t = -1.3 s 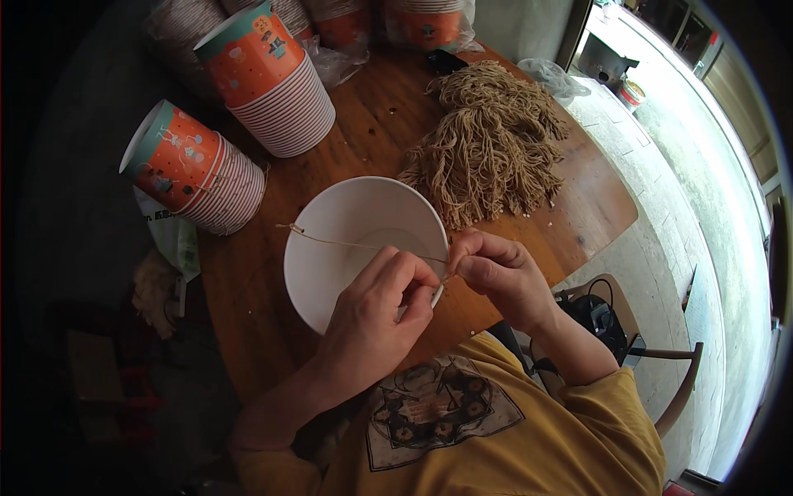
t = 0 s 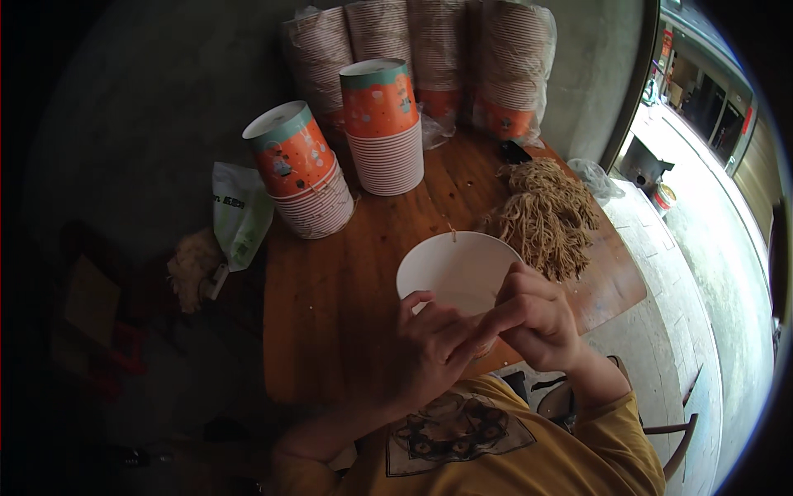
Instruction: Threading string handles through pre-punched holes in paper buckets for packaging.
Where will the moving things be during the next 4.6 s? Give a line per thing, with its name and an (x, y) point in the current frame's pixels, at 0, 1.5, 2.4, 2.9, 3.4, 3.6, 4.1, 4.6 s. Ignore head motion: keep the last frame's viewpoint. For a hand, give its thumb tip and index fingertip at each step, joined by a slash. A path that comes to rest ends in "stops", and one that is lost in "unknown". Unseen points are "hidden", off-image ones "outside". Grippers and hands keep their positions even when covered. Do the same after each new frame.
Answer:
orange and teal paper bucket: (456, 283) (291, 165) (287, 149) stops
orange and teal paper bucket: (379, 99) (379, 99) (377, 47) (425, 192) (402, 230) (384, 236) (384, 250) (379, 249)
left hand: (472, 339)/(487, 309) (248, 171)/(262, 167) (326, 122)/(340, 110) (376, 197)/(386, 181) (359, 236)/(370, 226) (360, 245)/(368, 238) (400, 247)/(399, 256) (396, 243)/(395, 254)
right hand: (488, 335)/(484, 331) (316, 125)/(317, 111) (412, 33)/(408, 15) (486, 191)/(479, 169) (454, 230)/(449, 212) (441, 242)/(433, 226) (440, 292)/(439, 286) (421, 279)/(410, 249)

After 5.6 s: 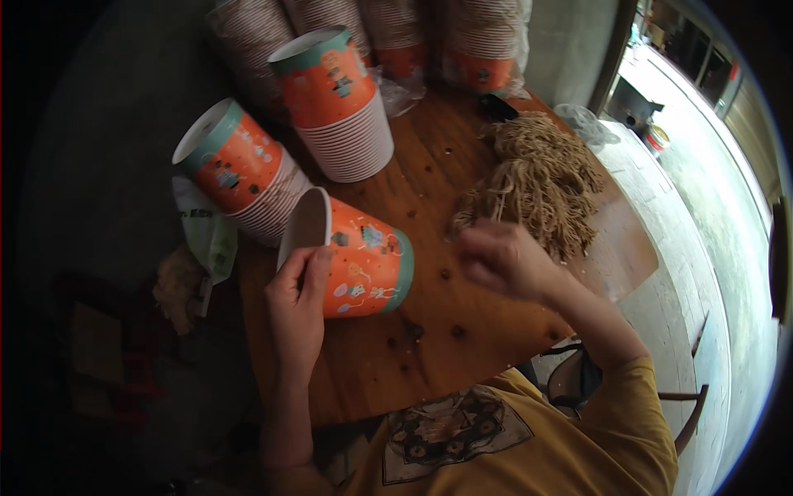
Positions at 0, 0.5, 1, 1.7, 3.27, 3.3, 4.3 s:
orange and teal paper bucket: (344, 255) (332, 254) (327, 257) (334, 260) (324, 286) (324, 287) (317, 290)
tan twine string: hidden (473, 292) (351, 266) (358, 264) (369, 279) (369, 279) (351, 302)
left hand: (319, 249)/(326, 254) (300, 247)/(314, 257) (320, 258)/(329, 257) (332, 264)/(340, 257) (361, 297)/(363, 279) (359, 298)/(361, 279) (341, 312)/(336, 312)
right hand: (466, 272)/(469, 263) (346, 315)/(339, 308) (362, 268)/(366, 278) (367, 254)/(367, 279) (377, 284)/(377, 296) (376, 288)/(377, 298) (361, 307)/(363, 301)

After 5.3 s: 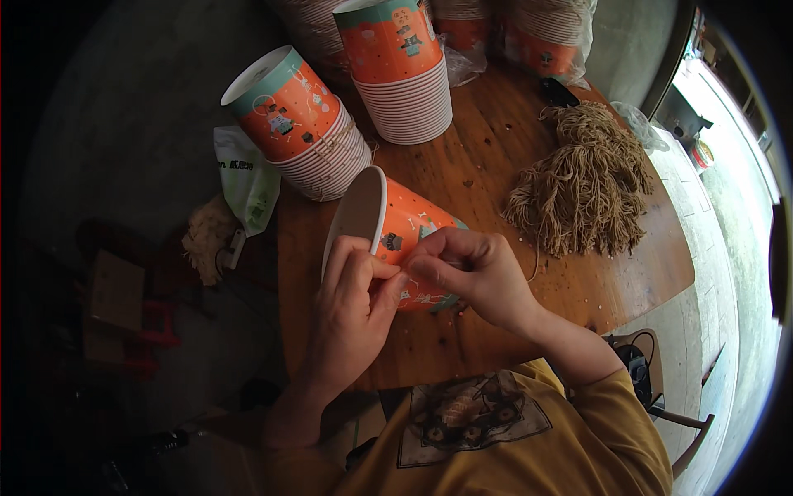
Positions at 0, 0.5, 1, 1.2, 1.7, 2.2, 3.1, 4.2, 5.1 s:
orange and teal paper bucket: (389, 239) (395, 237) (394, 237) (393, 238) (402, 258) (493, 234) stops
tan twine string: (405, 267) (441, 253) (441, 261) (437, 264) (458, 251) (521, 268) (532, 246) (541, 238) (546, 252)
left hand: (398, 278)/(386, 272) (395, 273)/(382, 241) (402, 272)/(394, 236) (404, 270)/(406, 247) (442, 255)/(444, 250) (508, 225)/(506, 236) (538, 255)/(544, 262) (540, 258)/(535, 244) (540, 258)/(535, 243)
right hand: (418, 267)/(416, 269) (419, 253)/(427, 249) (414, 253)/(427, 247) (417, 255)/(429, 248) (465, 257)/(471, 251) (524, 303)/(526, 294) (520, 210)/(522, 203) (552, 242)/(552, 229) (551, 260)/(551, 246)

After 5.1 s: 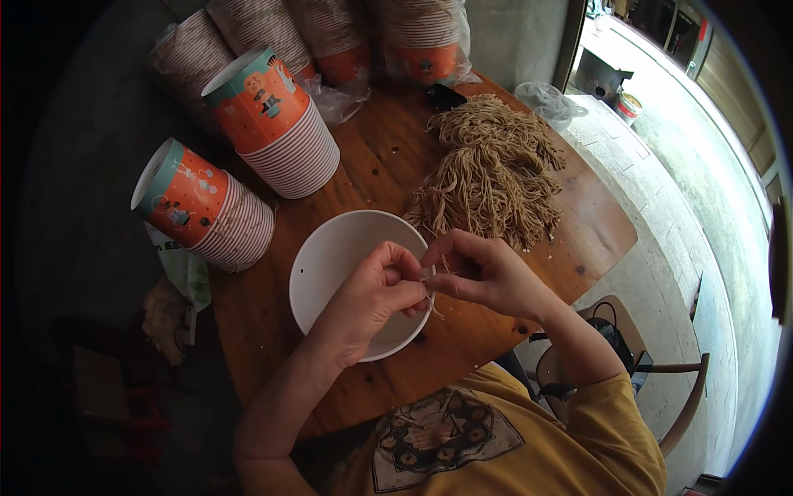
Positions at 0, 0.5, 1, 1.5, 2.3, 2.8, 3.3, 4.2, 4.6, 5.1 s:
tan twine string: (430, 275) (432, 280) (444, 281) (446, 283) (439, 289) (440, 287) (440, 284) (442, 280) (449, 280) (453, 284)
left hand: (423, 285)/(416, 270) (432, 293)/(430, 268) (440, 291)/(436, 258) (431, 287)/(434, 268) (425, 287)/(421, 276) (428, 293)/(422, 284) (431, 285)/(430, 277) (438, 274)/(423, 244) stops
right hand: (438, 282)/(437, 267) (444, 282)/(447, 272) (453, 288)/(455, 275) (451, 293)/(457, 276) (449, 296)/(453, 282) (450, 291)/(451, 280) (448, 294)/(454, 281) (461, 296)/(452, 278) (462, 268)/(456, 273) (467, 261)/(458, 280)

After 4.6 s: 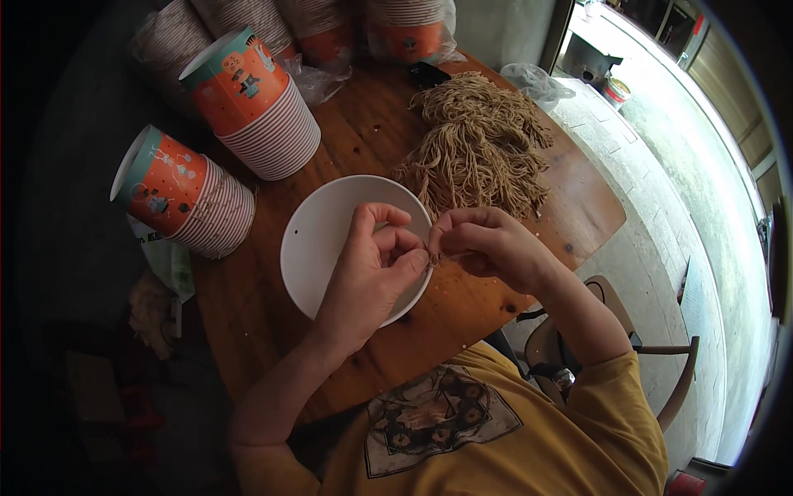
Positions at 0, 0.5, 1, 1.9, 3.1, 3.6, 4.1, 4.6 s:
left hand: (423, 253)/(406, 220) (423, 256)/(408, 224) (425, 254)/(411, 225) (426, 260)/(418, 230) (425, 255)/(412, 226) (422, 251)/(410, 226) (430, 272)/(424, 255) (412, 258)/(415, 256)
right hand: (447, 244)/(442, 249) (453, 237)/(444, 257) (447, 258)/(442, 250) (437, 261)/(435, 256) (441, 272)/(445, 260) (442, 262)/(440, 258) (442, 257)/(437, 258) (449, 251)/(444, 255)

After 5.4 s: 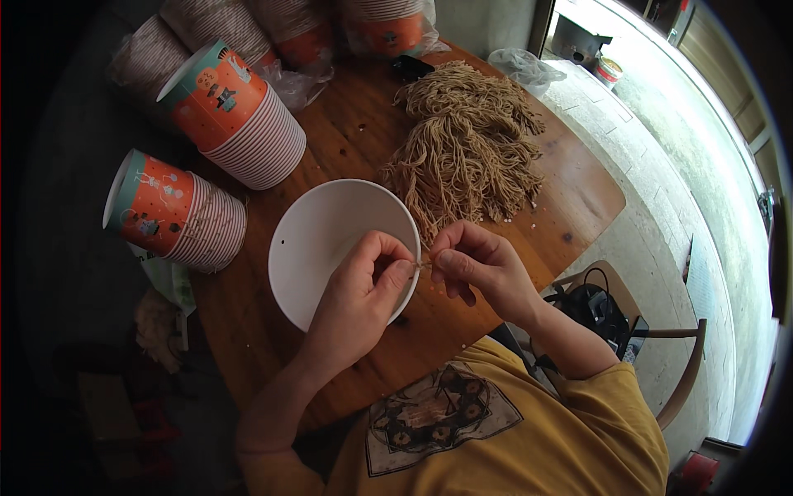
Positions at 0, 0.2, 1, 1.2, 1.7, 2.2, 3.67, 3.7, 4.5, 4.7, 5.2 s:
left hand: (407, 264)/(407, 263) (402, 261)/(402, 260) (392, 255)/(397, 248) (394, 255)/(404, 247) (404, 257)/(411, 251) (411, 261)/(411, 256) (407, 257)/(408, 261) (407, 257)/(408, 261) (413, 266)/(404, 257) stops
right hand: (444, 251)/(438, 255) (452, 244)/(439, 249) (438, 266)/(429, 255) (426, 271)/(426, 260) (424, 267)/(427, 258) (428, 263)/(431, 251) (428, 259)/(430, 253) stops

